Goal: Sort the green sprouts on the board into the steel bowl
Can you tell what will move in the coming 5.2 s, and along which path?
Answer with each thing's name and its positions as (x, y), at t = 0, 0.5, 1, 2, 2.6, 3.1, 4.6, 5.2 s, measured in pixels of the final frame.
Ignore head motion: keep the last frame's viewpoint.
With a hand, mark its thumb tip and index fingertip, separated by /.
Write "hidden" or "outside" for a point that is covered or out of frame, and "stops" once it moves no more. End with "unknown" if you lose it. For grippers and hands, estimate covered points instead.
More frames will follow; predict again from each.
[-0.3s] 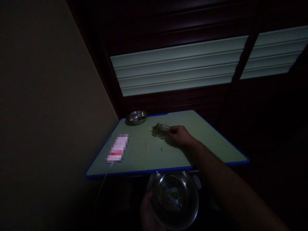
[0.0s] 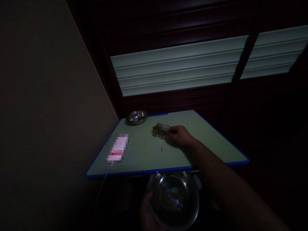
clear plastic scraper: (166, 133) (165, 134) (166, 134) (164, 134) (164, 134) (164, 135) (163, 140) (163, 140)

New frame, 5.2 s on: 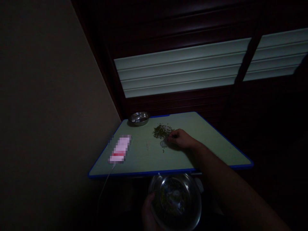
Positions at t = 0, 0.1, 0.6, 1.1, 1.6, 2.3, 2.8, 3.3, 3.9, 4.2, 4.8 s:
clear plastic scraper: (165, 142) (164, 143) (163, 148) (165, 155) (169, 162) (171, 167) (166, 148) (167, 138) (162, 142) (157, 144) (169, 140)
right hand: (169, 141)/(168, 142) (168, 142)/(166, 142) (165, 148)/(162, 143) (165, 153)/(162, 150) (167, 160)/(165, 158) (169, 165)/(166, 162) (170, 148)/(169, 147) (171, 138)/(170, 136) (164, 140)/(164, 140) (156, 141)/(157, 142) (170, 138)/(170, 139)

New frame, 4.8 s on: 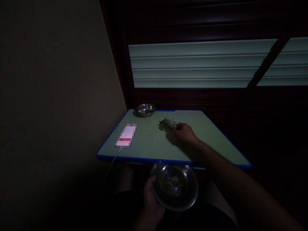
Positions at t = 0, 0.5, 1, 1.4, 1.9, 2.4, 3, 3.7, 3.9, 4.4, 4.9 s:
clear plastic scraper: (173, 133) (169, 136) (167, 137) (161, 138) (168, 136) (167, 135) (163, 135) (161, 131) (162, 131) (159, 129) (158, 129)
right hand: (174, 132)/(174, 132) (171, 133)/(171, 135) (168, 134)/(169, 137) (163, 136)/(163, 139) (168, 134)/(168, 134) (167, 132)/(167, 133) (164, 132)/(164, 133) (164, 129)/(163, 129) (166, 129)/(165, 129) (162, 129)/(161, 129) (161, 128)/(160, 128)

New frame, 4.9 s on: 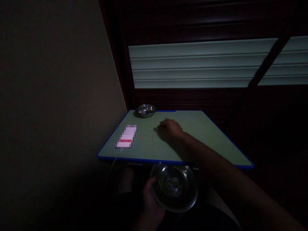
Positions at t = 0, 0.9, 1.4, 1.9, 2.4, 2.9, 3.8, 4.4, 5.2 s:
clear plastic scraper: (158, 130) (163, 134) (160, 134) (166, 135) (166, 145) (171, 156) (170, 147) (173, 133) (177, 132)
right hand: (161, 129)/(160, 128) (168, 132)/(166, 132) (164, 132)/(162, 132) (172, 133)/(171, 133) (166, 144)/(164, 140) (169, 153)/(165, 149) (170, 144)/(169, 141) (179, 132)/(177, 131) (181, 133)/(179, 132)

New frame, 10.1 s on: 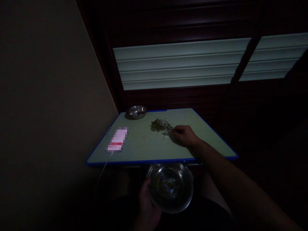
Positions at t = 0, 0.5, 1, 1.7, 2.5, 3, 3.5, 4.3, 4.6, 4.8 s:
clear plastic scraper: (168, 132) (167, 132) (166, 133) (166, 133) (165, 134) (163, 135) (163, 137) (165, 148) (165, 152) (166, 153)
right hand: (174, 133)/(172, 134) (172, 134)/(170, 134) (172, 134)/(170, 134) (172, 135)/(169, 135) (170, 136)/(167, 135) (168, 138)/(166, 130) (171, 136)/(166, 131) (168, 148)/(164, 143) (168, 152)/(163, 146) (168, 153)/(163, 147)

